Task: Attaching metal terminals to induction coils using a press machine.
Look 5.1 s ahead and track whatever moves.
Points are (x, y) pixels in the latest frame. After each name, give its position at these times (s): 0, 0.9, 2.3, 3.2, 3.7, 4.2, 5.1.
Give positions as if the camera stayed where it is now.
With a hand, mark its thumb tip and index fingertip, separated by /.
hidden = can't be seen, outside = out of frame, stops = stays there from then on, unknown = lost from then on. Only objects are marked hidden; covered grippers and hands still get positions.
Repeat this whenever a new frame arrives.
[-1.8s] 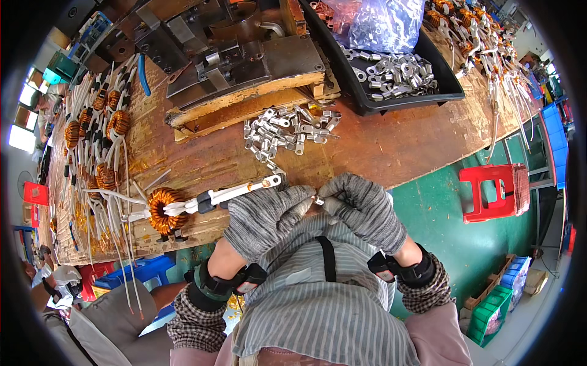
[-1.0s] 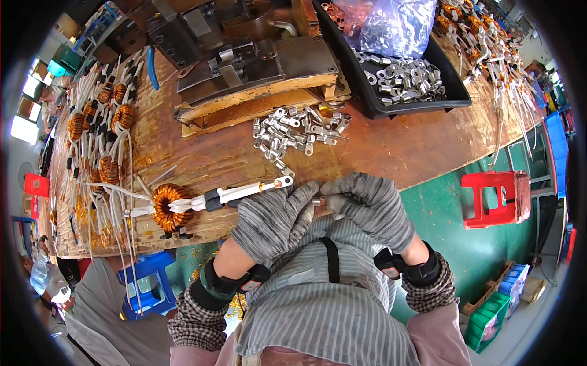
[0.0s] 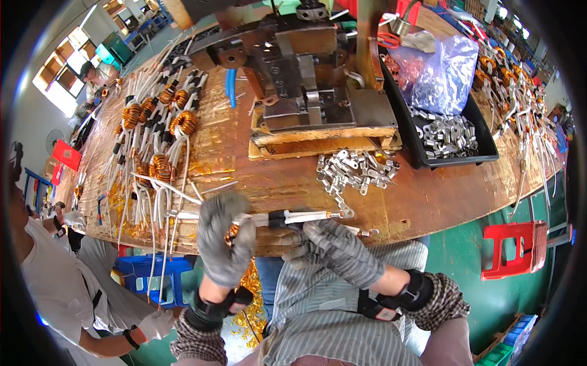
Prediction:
copper toroidal coil with white leads: (235, 232) (229, 227) (232, 228) (230, 229) (232, 229) (227, 220) (170, 193)
silver ring terminal: (371, 232) (367, 219) (367, 219) (367, 220) (367, 219) (370, 216) hidden
left hand: (250, 221)/(242, 205) (273, 118)/(278, 110) (276, 111)/(285, 106) (293, 115)/(288, 106) (291, 112)/(283, 106) (257, 264)/(272, 263) (151, 244)/(191, 166)
right hand: (310, 228)/(292, 225) (299, 212)/(282, 218) (300, 211)/(281, 218) (300, 212)/(282, 212) (299, 213)/(281, 219) (297, 207)/(276, 211) (292, 128)/(257, 139)

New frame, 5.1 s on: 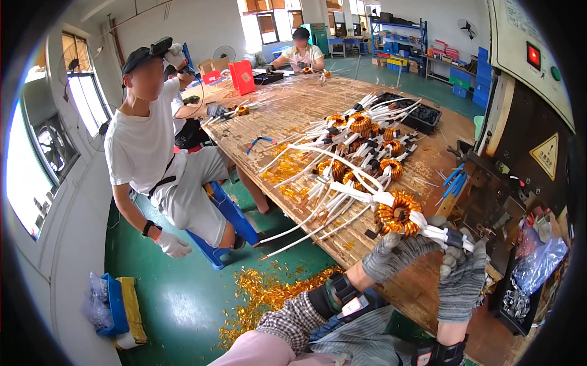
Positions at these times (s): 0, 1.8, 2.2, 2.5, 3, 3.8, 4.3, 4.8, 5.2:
copper toroidal coil with white leads: (398, 214) (434, 188) (434, 189) (431, 190) (421, 188) (421, 195) (403, 198) (422, 198) (393, 179)
silver ring terminal: hidden (448, 301) (450, 300) (449, 301) (449, 300) (438, 315) (460, 294) (468, 279) (459, 262)
left hand: (392, 235)/(436, 217) (422, 190)/(428, 190) (424, 190)/(432, 191) (421, 191)/(429, 191) (420, 190)/(427, 191) (413, 194)/(430, 199) (404, 211)/(418, 198) (395, 211)/(410, 187) (398, 210)/(402, 173)
right hand: (484, 242)/(463, 233) (490, 239)/(485, 242) (490, 239)/(486, 244) (490, 240)/(484, 246) (502, 245)/(495, 250) (500, 259)/(488, 270) (492, 281)/(489, 280) (479, 283)/(469, 287) (490, 266)/(482, 273)

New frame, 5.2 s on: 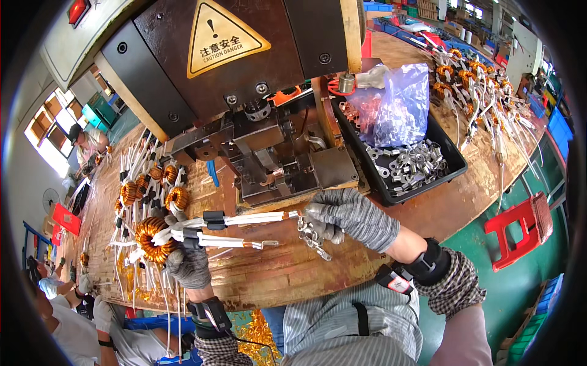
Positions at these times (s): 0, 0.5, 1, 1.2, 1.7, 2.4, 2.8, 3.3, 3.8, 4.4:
copper toroidal coil with white leads: (154, 239) (159, 222) (160, 221) (159, 222) (162, 225) (165, 270) (458, 169) (533, 135) (509, 92) hidden
silver ring terminal: (293, 214) (280, 178) (280, 178) (279, 178) hidden hidden hidden hidden hidden hidden
left hand: (179, 258)/(162, 218) (181, 236)/(162, 204) (183, 236)/(166, 203) (183, 237)/(166, 204) (186, 234)/(171, 202) (187, 241)/(226, 213) (333, 292)/(332, 253) (231, 284)/(210, 269) (206, 286)/(206, 280) (233, 280)/(222, 268)
right hand: (310, 208)/(312, 219) (291, 172)/(293, 182) (291, 172)/(294, 179) (293, 172)/(298, 183) (376, 168)/(374, 180) (287, 280)/(286, 235) (456, 221)/(451, 213) (525, 174)/(516, 181) (499, 96)/(502, 95) (516, 150)/(513, 138)

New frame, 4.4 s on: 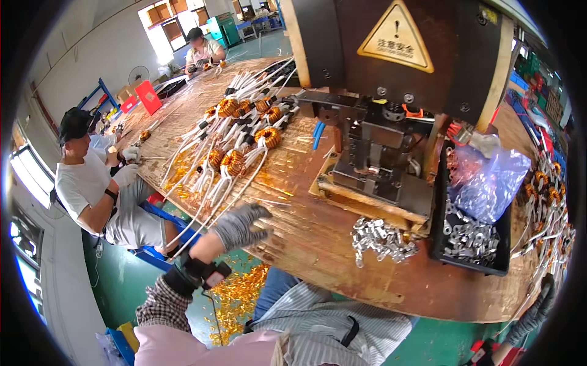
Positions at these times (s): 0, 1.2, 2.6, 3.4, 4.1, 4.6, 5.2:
copper toroidal coil with white leads: (233, 162) (234, 163) (257, 169) stops
copper toroidal coil with white leads: (227, 107) (227, 107) (221, 113) (236, 101) (270, 139) stops
copper toroidal coil with white leads: hidden hidden hidden hidden (212, 118) (213, 119) (209, 81)
left hand: (268, 232)/(267, 217) (239, 173)/(228, 151) (225, 127)/(215, 117) (232, 117)/(228, 115) (203, 128)/(198, 126) (209, 131)/(204, 127) (203, 94)/(204, 94)
right hand: (546, 288)/(551, 277) (486, 290)/(487, 280) (483, 283)/(485, 276) (483, 286)/(488, 278) (478, 290)/(485, 278) (484, 285)/(483, 281) (487, 293)/(494, 286)

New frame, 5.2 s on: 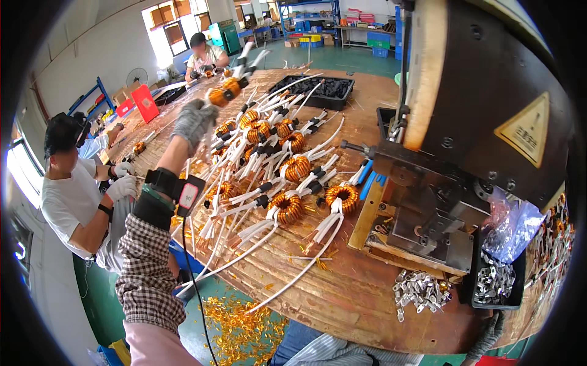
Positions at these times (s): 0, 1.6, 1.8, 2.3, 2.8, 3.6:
copper toroidal coil with white leads: (225, 91) (335, 164) stops
copper toroidal coil with white leads: (259, 133) (301, 98) (318, 118) (321, 139) stops
copper toroidal coil with white leads: (249, 119) (249, 119) (249, 119) (249, 119) (248, 120) (264, 89)
left hand: (216, 108)/(216, 107) (279, 113)/(274, 112) (304, 131)/(295, 128) (236, 129)/(229, 119) (250, 131)/(243, 115) (282, 103)/(265, 99)

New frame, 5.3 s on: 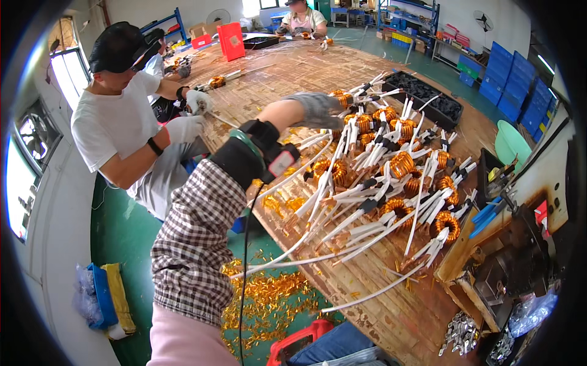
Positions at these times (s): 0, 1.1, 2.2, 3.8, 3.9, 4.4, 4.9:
copper toroidal coil with white leads: (385, 116) (385, 116) (385, 116) (392, 117) (379, 117) (398, 86) (338, 12)
left hand: (345, 130)/(343, 111) (317, 89)/(316, 80) (336, 131)/(328, 119) (388, 144)/(389, 140) (391, 136)/(392, 133) (364, 76)/(358, 69) (280, 50)/(279, 55)

